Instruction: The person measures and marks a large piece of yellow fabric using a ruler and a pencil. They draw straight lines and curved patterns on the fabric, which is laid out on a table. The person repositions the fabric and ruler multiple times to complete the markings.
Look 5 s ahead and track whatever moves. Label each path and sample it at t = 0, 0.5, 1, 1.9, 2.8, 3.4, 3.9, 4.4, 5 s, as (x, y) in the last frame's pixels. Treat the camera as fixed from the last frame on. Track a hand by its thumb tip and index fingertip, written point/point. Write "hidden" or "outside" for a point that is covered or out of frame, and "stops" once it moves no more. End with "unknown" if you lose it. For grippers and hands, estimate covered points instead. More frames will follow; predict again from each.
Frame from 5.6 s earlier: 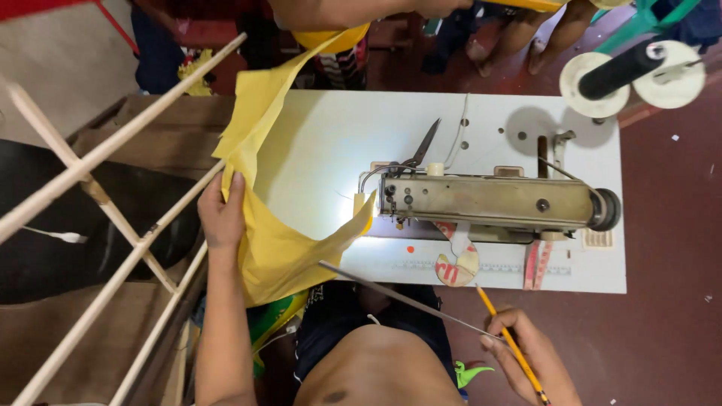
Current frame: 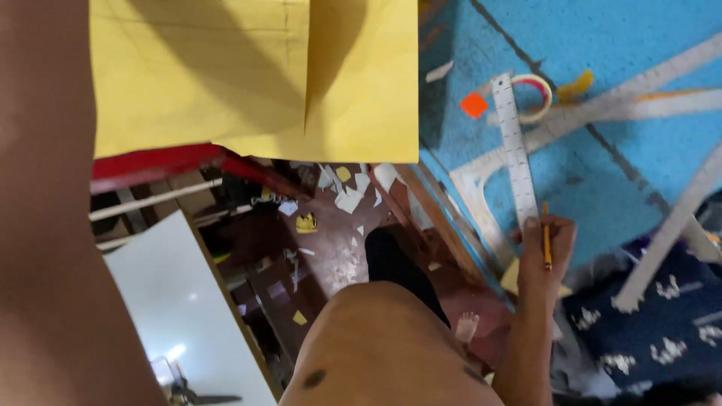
straight metal ruler: (517, 164) (583, 50) (587, 43) (587, 43) outside outside outside outside outside
orange pencil: (547, 237) (584, 114) outside (517, 2) outside outside outside outside outside
large notched dark metal plate: hidden outside outside (488, 7) outside outside outside outside hidden
right hand: (535, 221)/(543, 221) (580, 116)/(595, 99) outside (506, 1)/outside outside outside outside outside outside

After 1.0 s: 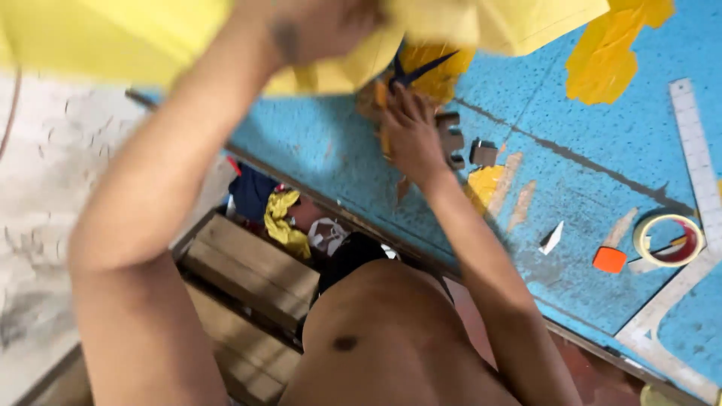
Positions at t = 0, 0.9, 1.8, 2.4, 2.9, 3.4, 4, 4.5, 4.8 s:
large yellow pattern sheet: (293, 39) (348, 15) (389, 48) stops
straight metal ruler: (696, 158) (696, 158) (548, 84) (393, 102) (393, 102) (386, 90) (385, 39) (391, 27) (386, 34)
orange pencil: (384, 118) (604, 163) (551, 173) (447, 164) (444, 115) (452, 140) (482, 153) (482, 118) (434, 41)
dark blue fabric strap: (415, 70) (605, 147) (523, 174) (377, 177) stops
large notched dark metal plate: (450, 140) (573, 179) (599, 195) (599, 195) (599, 195) (599, 195) hidden hidden hidden
left hand: (381, 13)/(358, 19) (382, 78)/(415, 35) (422, 113)/(424, 70) (400, 104)/(398, 76) (405, 108)/(398, 73) (384, 85)/(382, 46) (379, 81)/(398, 16) (387, 66)/outside (389, 66)/outside
right hand: (389, 149)/(381, 106) (586, 161)/(603, 145) (571, 150)/(572, 177) (432, 159)/(433, 146) (441, 115)/(441, 92) (445, 131)/(454, 113) (477, 148)/(484, 130) (475, 114)/(486, 109) (428, 44)/(437, 29)

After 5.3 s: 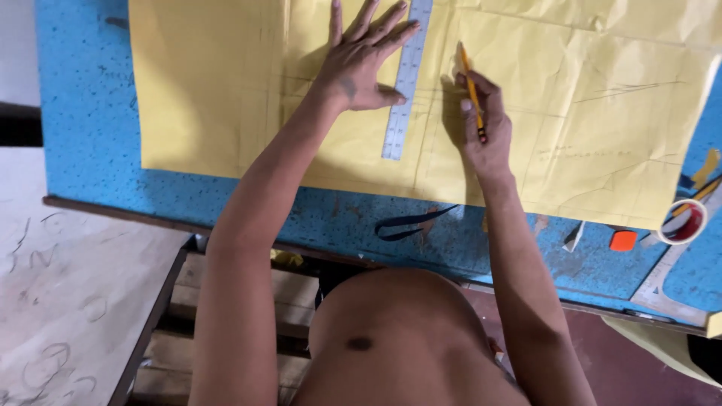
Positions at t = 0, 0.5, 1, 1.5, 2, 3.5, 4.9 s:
straight metal ruler: (407, 73) (407, 73) (407, 73) (407, 73) (405, 123) (517, 143) (490, 149)
orange pencil: (473, 92) (474, 94) (469, 179) (468, 210) (467, 209) (573, 178) hidden
right hand: (465, 103)/(471, 75) (467, 105)/(473, 80) (460, 169)/(459, 168) (467, 203)/(457, 201) (461, 198)/(456, 202) (568, 174)/(581, 165) unknown

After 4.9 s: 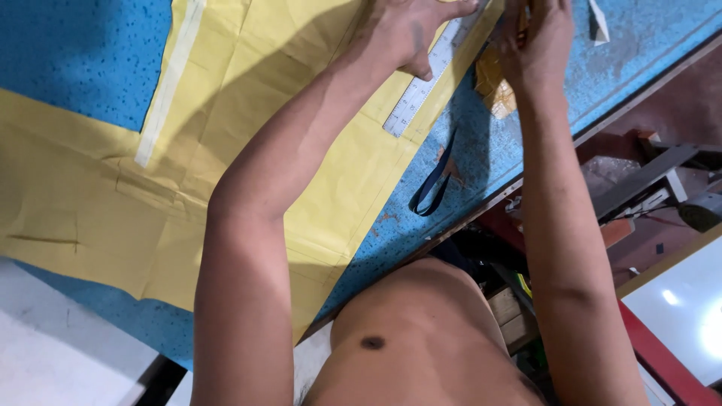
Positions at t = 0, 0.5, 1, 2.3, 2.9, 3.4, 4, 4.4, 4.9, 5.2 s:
large yellow pattern sheet: (231, 141) (231, 141) (231, 141) (231, 141) (231, 141) (231, 141) (193, 277) (256, 215) (272, 197) (272, 176)
straight metal ruler: (434, 62) (434, 62) (415, 91) (365, 184) (340, 232) (338, 236) (323, 237) (292, 229) (282, 243) (249, 245)
orange pencil: hidden (442, 171) (437, 168) (388, 226) (370, 271) (343, 311) (430, 305) (382, 168) (384, 166) (395, 180)

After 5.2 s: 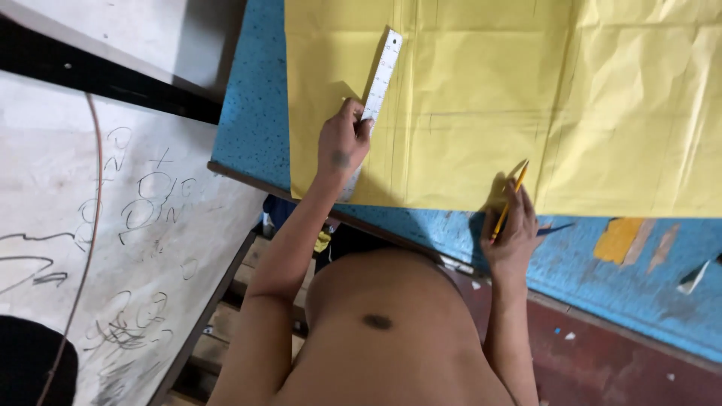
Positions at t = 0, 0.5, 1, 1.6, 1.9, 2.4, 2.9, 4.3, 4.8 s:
large yellow pattern sheet: (496, 96) (496, 84) (472, 106) stops
straight metal ruler: (370, 113) (341, 68) (340, 89) (366, 87) (378, 68) (346, 69) (458, 188) (489, 231) (496, 228)
orange pencil: (510, 201) (535, 133) (538, 125) (545, 127) (542, 132) (524, 149) outside hidden hidden
left hand: (370, 122)/(363, 117) (338, 69)/(334, 67) (345, 72)/(340, 68) (361, 89)/(359, 88) (373, 65)/(369, 63) (344, 69)/(344, 58) (476, 184)/(479, 179) (512, 229)/(504, 229) (520, 229)/(511, 230)
right hand: (492, 210)/(509, 182) (520, 144)/(535, 111) (520, 133)/(531, 108) (526, 138)/(536, 106) (523, 142)/(535, 113) (513, 157)/(522, 126) outside unknown

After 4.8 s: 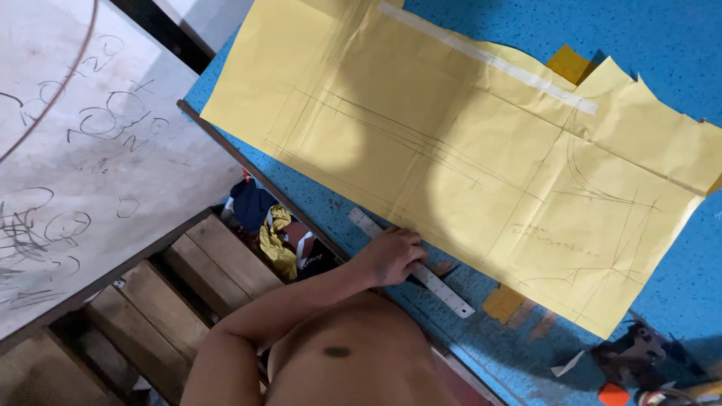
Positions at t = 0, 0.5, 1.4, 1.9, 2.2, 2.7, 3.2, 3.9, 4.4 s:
orange pencil: hidden hidden (507, 58) (451, 22) (432, 5) outside outside (509, 67) outside
long curved metal ruler: hidden hidden (441, 40) (441, 38) (444, 44) (446, 46) (446, 46) (455, 60) (457, 58)
left hand: (425, 265)/(419, 264) (411, 203)/(413, 199) (394, 19)/outside (392, 17)/outside (392, 18)/outside (392, 16)/outside (393, 19)/outside stops

